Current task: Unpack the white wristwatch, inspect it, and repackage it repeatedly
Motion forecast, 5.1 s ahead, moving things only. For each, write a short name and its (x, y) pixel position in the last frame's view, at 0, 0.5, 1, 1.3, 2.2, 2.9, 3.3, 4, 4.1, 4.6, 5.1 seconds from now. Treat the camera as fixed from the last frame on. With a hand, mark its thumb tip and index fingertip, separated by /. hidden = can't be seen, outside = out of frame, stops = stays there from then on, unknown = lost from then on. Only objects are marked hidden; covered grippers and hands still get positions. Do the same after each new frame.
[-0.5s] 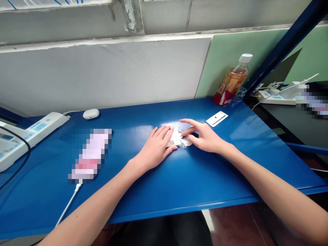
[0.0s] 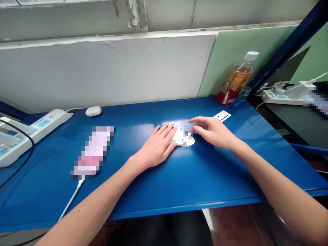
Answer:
clear plastic watch pouch with paper insert: (179, 137) (177, 137) (177, 137) (177, 137) (181, 136) (184, 144) stops
right hand: (194, 129)/(187, 125) (186, 137)/(178, 137) (183, 142)/(180, 138) (183, 146)/(179, 138) (193, 130)/(189, 127) (186, 137)/(182, 125) (193, 157)/(187, 125) stops

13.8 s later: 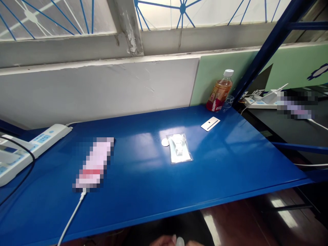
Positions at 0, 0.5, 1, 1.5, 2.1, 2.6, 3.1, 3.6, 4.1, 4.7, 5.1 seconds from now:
white earbud case: hidden hidden (176, 238) (176, 221) (179, 226) (182, 225) (182, 226) (182, 226) (180, 224) (180, 224) outside

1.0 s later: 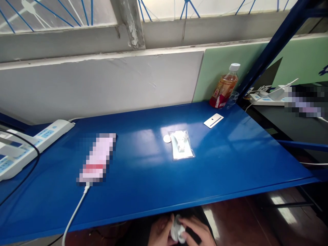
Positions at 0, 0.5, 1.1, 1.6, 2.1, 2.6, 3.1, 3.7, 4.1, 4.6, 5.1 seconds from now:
white earbud case: (177, 231) (177, 216) (180, 220) (183, 219) (183, 220) (183, 220) (181, 218) (181, 219) outside (125, 180) (70, 122)
left hand: (174, 213)/(177, 218) (176, 209)/(168, 209) (178, 208)/(176, 206) (181, 209)/(180, 210) (181, 210)/(180, 210) (181, 211)/(179, 212) (178, 205)/(176, 208) (180, 205)/(177, 206) outside/(188, 238) unknown
right hand: (183, 232)/(177, 220) (186, 212)/(181, 211) (188, 219)/(176, 212) (188, 211)/(188, 213) (183, 212)/(187, 214) (185, 215)/(181, 213) (191, 218)/(181, 211) (191, 213)/(184, 204) outside/(186, 234) unknown

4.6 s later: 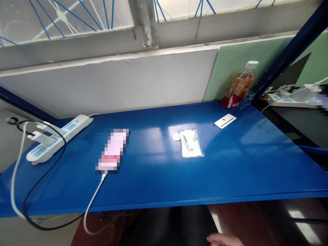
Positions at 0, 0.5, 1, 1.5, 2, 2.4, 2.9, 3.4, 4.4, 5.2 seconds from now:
clear plastic watch pouch with paper insert: (191, 144) (191, 144) (189, 144) (185, 143) (183, 142) (183, 142) (183, 139) (182, 140) stops
white earbud case: (136, 172) (91, 116) (101, 115) stops

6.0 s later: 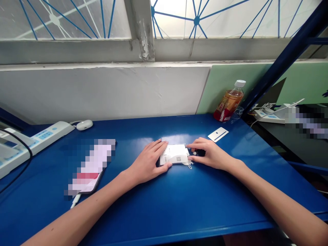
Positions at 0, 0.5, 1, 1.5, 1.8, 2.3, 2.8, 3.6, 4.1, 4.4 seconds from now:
white wristwatch: hidden (189, 150) (194, 151) (199, 148) (206, 139) (210, 137) (182, 135) (184, 139) (184, 138) (185, 135)
clear plastic watch pouch with paper insert: (175, 155) (175, 154) (173, 154) (174, 154) (174, 154) (177, 156) (167, 151) stops
left hand: (171, 164)/(169, 143) (171, 163)/(169, 145) (172, 163)/(169, 145) (171, 162)/(168, 145) (171, 163)/(168, 145) (175, 157)/(173, 139) (188, 144)/(192, 151) (188, 151)/(198, 158) (187, 151)/(198, 158) (190, 149)/(193, 152)
right hand: (189, 157)/(185, 148) (190, 156)/(187, 149) (193, 160)/(189, 148) (200, 152)/(197, 148) (204, 138)/(207, 136) (209, 121)/(204, 130) (184, 121)/(178, 124) (186, 125)/(170, 127) (187, 126)/(171, 128) (189, 122)/(175, 124)

